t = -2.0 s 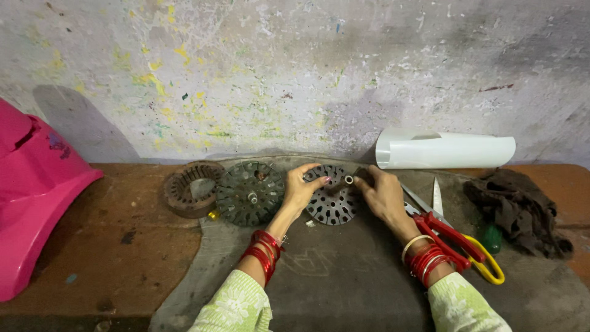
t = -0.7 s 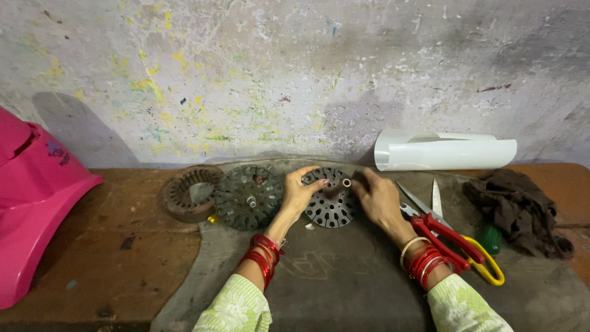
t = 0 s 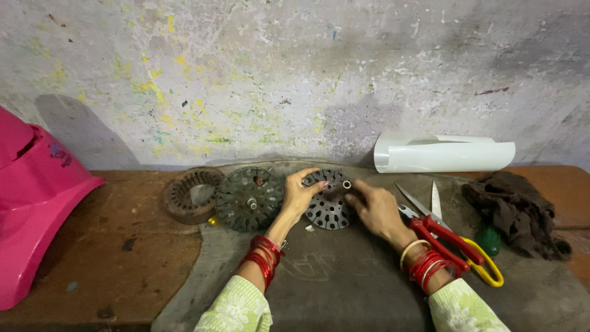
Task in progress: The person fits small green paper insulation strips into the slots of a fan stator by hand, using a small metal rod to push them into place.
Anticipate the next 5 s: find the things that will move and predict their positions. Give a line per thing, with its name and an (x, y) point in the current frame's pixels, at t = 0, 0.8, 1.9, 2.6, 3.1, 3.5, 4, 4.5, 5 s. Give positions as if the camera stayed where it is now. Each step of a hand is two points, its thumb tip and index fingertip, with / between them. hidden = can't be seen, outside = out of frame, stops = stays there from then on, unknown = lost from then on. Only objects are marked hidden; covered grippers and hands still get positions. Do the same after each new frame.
small brown sandpaper piece: (355, 194) (358, 181) (367, 180) (359, 184) (346, 199) (351, 192) (351, 193) (357, 184) (348, 197)
left hand: (326, 183)/(321, 169) (326, 183)/(320, 170) (319, 187)/(296, 163) (321, 181)/(314, 170) stops
right hand: (349, 192)/(348, 182) (352, 187)/(357, 182) (359, 183)/(366, 178) (354, 190)/(360, 187) (344, 200)/(344, 189) (347, 195)/(350, 186) (346, 196)/(348, 189) (350, 190)/(356, 181) (342, 195)/(346, 188)

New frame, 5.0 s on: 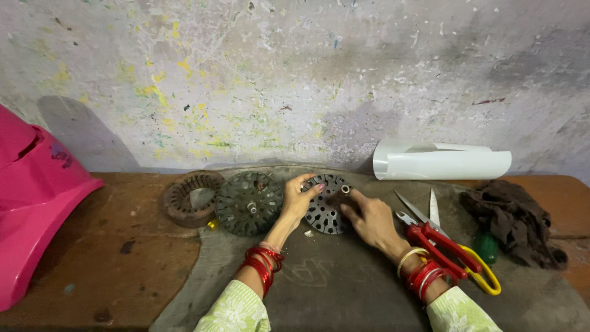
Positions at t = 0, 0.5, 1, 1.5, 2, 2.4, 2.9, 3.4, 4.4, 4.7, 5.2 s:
small brown sandpaper piece: (348, 202) (360, 188) (351, 200) (357, 196) (359, 193) (361, 190) (354, 198) (359, 196) (362, 193) stops
left hand: (323, 186)/(316, 175) (323, 186)/(319, 176) (324, 186)/(317, 175) (324, 186)/(316, 173) (324, 185)/(317, 173) (324, 186)/(317, 174) (325, 186)/(317, 174) (324, 185)/(317, 173) (324, 186)/(318, 175) (324, 185)/(318, 174) (323, 193)/(303, 177)
right hand: (343, 200)/(347, 193) (356, 198)/(367, 185) (351, 203)/(356, 190) (348, 195)/(355, 182) (353, 198)/(357, 193) (354, 196)/(360, 188) (346, 199)/(356, 183) (350, 199)/(356, 185) (350, 196)/(361, 181) (351, 195)/(359, 183) (360, 195)/(371, 181)

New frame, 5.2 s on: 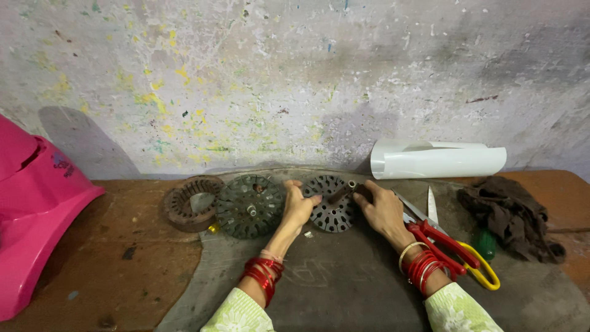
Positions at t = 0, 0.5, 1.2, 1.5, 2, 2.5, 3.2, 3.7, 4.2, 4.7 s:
small brown sandpaper piece: (362, 191) (365, 189) (350, 200) (347, 205) (358, 195) (347, 206) (352, 200) (354, 198) (359, 193) (355, 198)
left hand: (322, 195)/(301, 180) (316, 197)/(297, 181) (319, 187)/(314, 178) stops
right hand: (358, 196)/(369, 182) (357, 192)/(369, 181) (346, 202)/(352, 190) (344, 206)/(347, 198) (349, 200)/(354, 191) (346, 210)/(347, 204) (347, 204)/(352, 192) (350, 201)/(355, 188) (351, 198)/(358, 196) (350, 198)/(360, 188)

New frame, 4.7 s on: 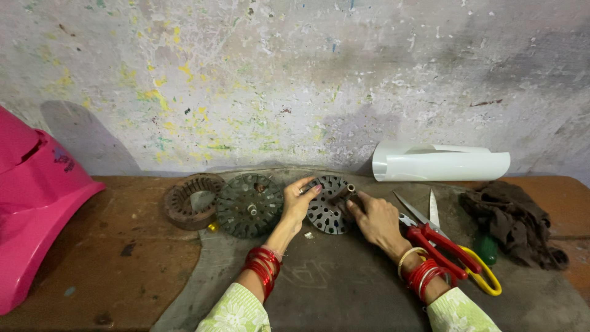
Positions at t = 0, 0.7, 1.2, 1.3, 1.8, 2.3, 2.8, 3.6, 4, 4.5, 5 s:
grey slotted fan stator with long shaft: (330, 205) (331, 204) (333, 203) (334, 201) (336, 191) (342, 201) (338, 198) stops
small brown sandpaper piece: (355, 200) (361, 193) (371, 184) (373, 181) (369, 184) (394, 171) (386, 172) (362, 180) (349, 186) (352, 183) (342, 191)
left hand: (321, 188)/(316, 178) (321, 189)/(315, 178) (326, 190)/(325, 183) (328, 188)/(327, 178) (337, 190)/(335, 177) (346, 201)/(348, 188) (341, 200)/(336, 177) (336, 196)/(338, 179) (337, 198)/(337, 180) (336, 197)/(339, 180) (328, 199)/(337, 179)
right hand: (351, 199)/(361, 189) (354, 199)/(365, 191) (367, 184)/(374, 180) (372, 180)/(379, 171) (376, 180)/(372, 172) (393, 193)/(411, 157) (381, 180)/(388, 164) (365, 192)/(361, 172) (350, 198)/(352, 173) (350, 194)/(354, 177) (343, 202)/(345, 187)

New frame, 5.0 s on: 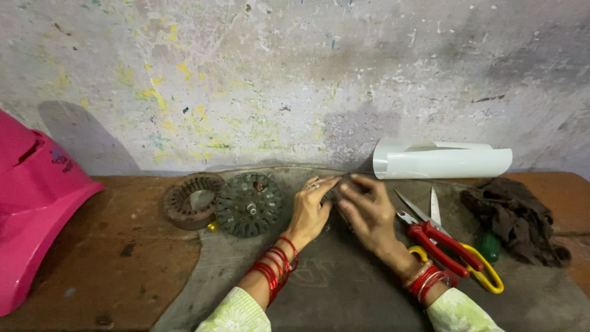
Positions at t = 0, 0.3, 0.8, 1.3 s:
small brown sandpaper piece: (342, 189) (353, 180) (336, 192) (346, 182)
right hand: (344, 200)/(345, 185) (351, 189)/(354, 173) (337, 208)/(337, 191) (345, 191)/(349, 174)

